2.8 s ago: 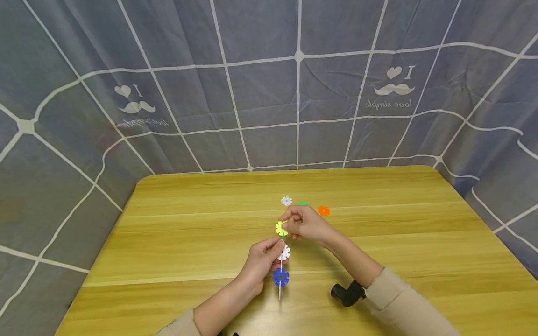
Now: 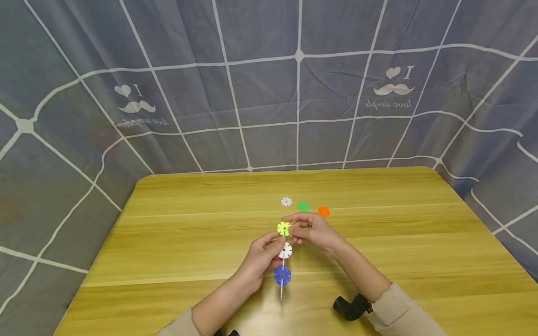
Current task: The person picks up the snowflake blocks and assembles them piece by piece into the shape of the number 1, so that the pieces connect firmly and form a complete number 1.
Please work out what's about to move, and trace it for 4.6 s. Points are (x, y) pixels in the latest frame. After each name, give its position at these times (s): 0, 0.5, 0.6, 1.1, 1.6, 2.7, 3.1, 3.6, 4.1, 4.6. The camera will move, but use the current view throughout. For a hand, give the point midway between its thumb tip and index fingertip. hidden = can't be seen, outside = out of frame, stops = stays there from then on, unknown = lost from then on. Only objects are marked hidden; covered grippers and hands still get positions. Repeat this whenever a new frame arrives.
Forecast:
chain of interlocked snowflake blocks: (283, 264) (282, 266) (283, 266) (283, 265) (284, 267) (285, 269) (285, 270) (285, 271) stops
orange snowflake block: (324, 212) (324, 212) (324, 212) (324, 212) (324, 212) (323, 211) (324, 213) (319, 219) (307, 223) (297, 224)
right hand: (284, 226) (282, 228) (283, 228) (292, 226) (308, 226) (321, 211) (322, 214) (316, 217) (305, 221) (295, 222)

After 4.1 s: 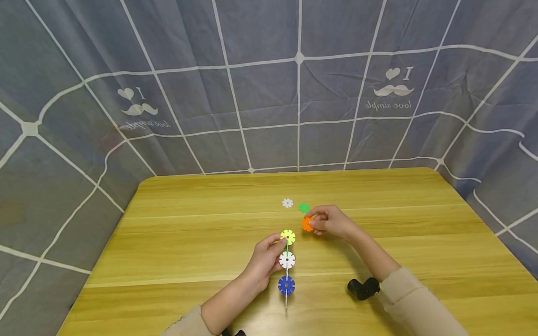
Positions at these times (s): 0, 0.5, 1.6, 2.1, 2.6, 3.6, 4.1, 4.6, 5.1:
orange snowflake block: (308, 224) (298, 225) (292, 229) (292, 231) (293, 233) (293, 227) stops
right hand: (306, 222) (296, 223) (288, 222) (287, 226) (288, 228) (288, 221) (285, 223) (289, 220) (309, 204)

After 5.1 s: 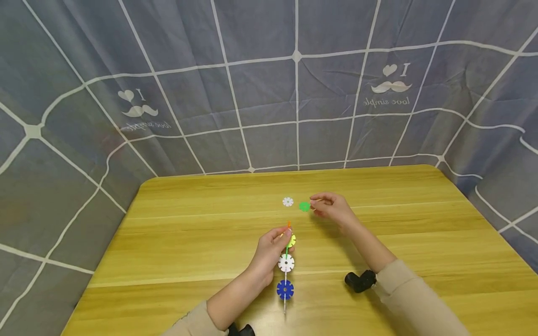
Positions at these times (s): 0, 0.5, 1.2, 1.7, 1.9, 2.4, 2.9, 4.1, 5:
green snowflake block: (304, 206) (303, 206) (303, 207) (303, 212) (302, 212) (298, 216) (294, 212) (290, 218) (291, 220)
right hand: (309, 202) (304, 204) (302, 209) (300, 212) (299, 211) (295, 215) (291, 211) (290, 217) (292, 219)

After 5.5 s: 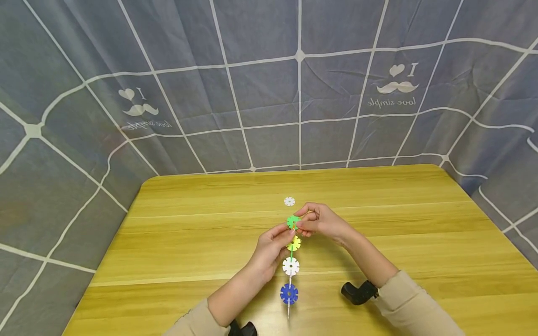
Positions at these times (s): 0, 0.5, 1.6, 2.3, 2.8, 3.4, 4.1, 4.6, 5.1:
yellow snowflake block: (294, 244) (291, 247) (289, 249) (286, 248) stops
orange snowflake block: (294, 231) (292, 235) (290, 238) (286, 237) stops
green snowflake block: (293, 222) (291, 225) (290, 228) (287, 226) (283, 225) stops
left hand: (292, 228) (290, 227) (288, 230) (284, 230) stops
right hand: (294, 222) (291, 224) (294, 224) (299, 210) (297, 203) (287, 199) (288, 205) stops

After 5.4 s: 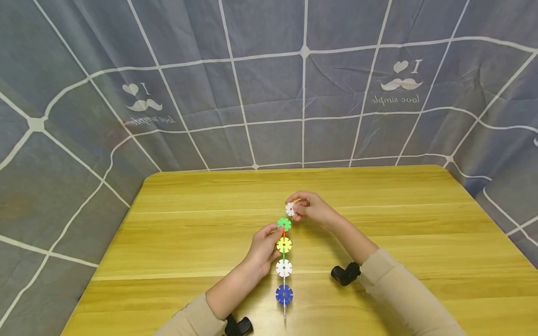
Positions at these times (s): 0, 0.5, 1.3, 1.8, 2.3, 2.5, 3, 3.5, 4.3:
chain of interlocked snowflake blocks: (284, 282) (285, 282) (286, 280) (285, 282) (286, 285) (285, 286) (287, 285) (286, 285) (284, 268)
yellow snowflake block: (284, 245) (285, 245) (285, 243) (286, 244) (286, 246) (285, 246) (287, 247) (286, 247) (279, 233)
orange snowflake block: (283, 234) (285, 234) (285, 232) (287, 233) (286, 234) (285, 235) (287, 236) (287, 236) (278, 223)
green snowflake block: (284, 224) (285, 225) (285, 223) (287, 223) (286, 224) (286, 225) (287, 226) (287, 226) (277, 213)
white snowflake block: (290, 209) (287, 212) (285, 214) (287, 213) (286, 213) (286, 215) (287, 216) (288, 216) (275, 203)
left hand: (282, 228) (283, 228) (284, 226) (284, 226) (283, 227) (284, 227) (284, 229) (283, 224) (274, 213)
right hand: (288, 206) (284, 209) (280, 208) (280, 208) (280, 210) (280, 212) (280, 212) (285, 209) (291, 228)

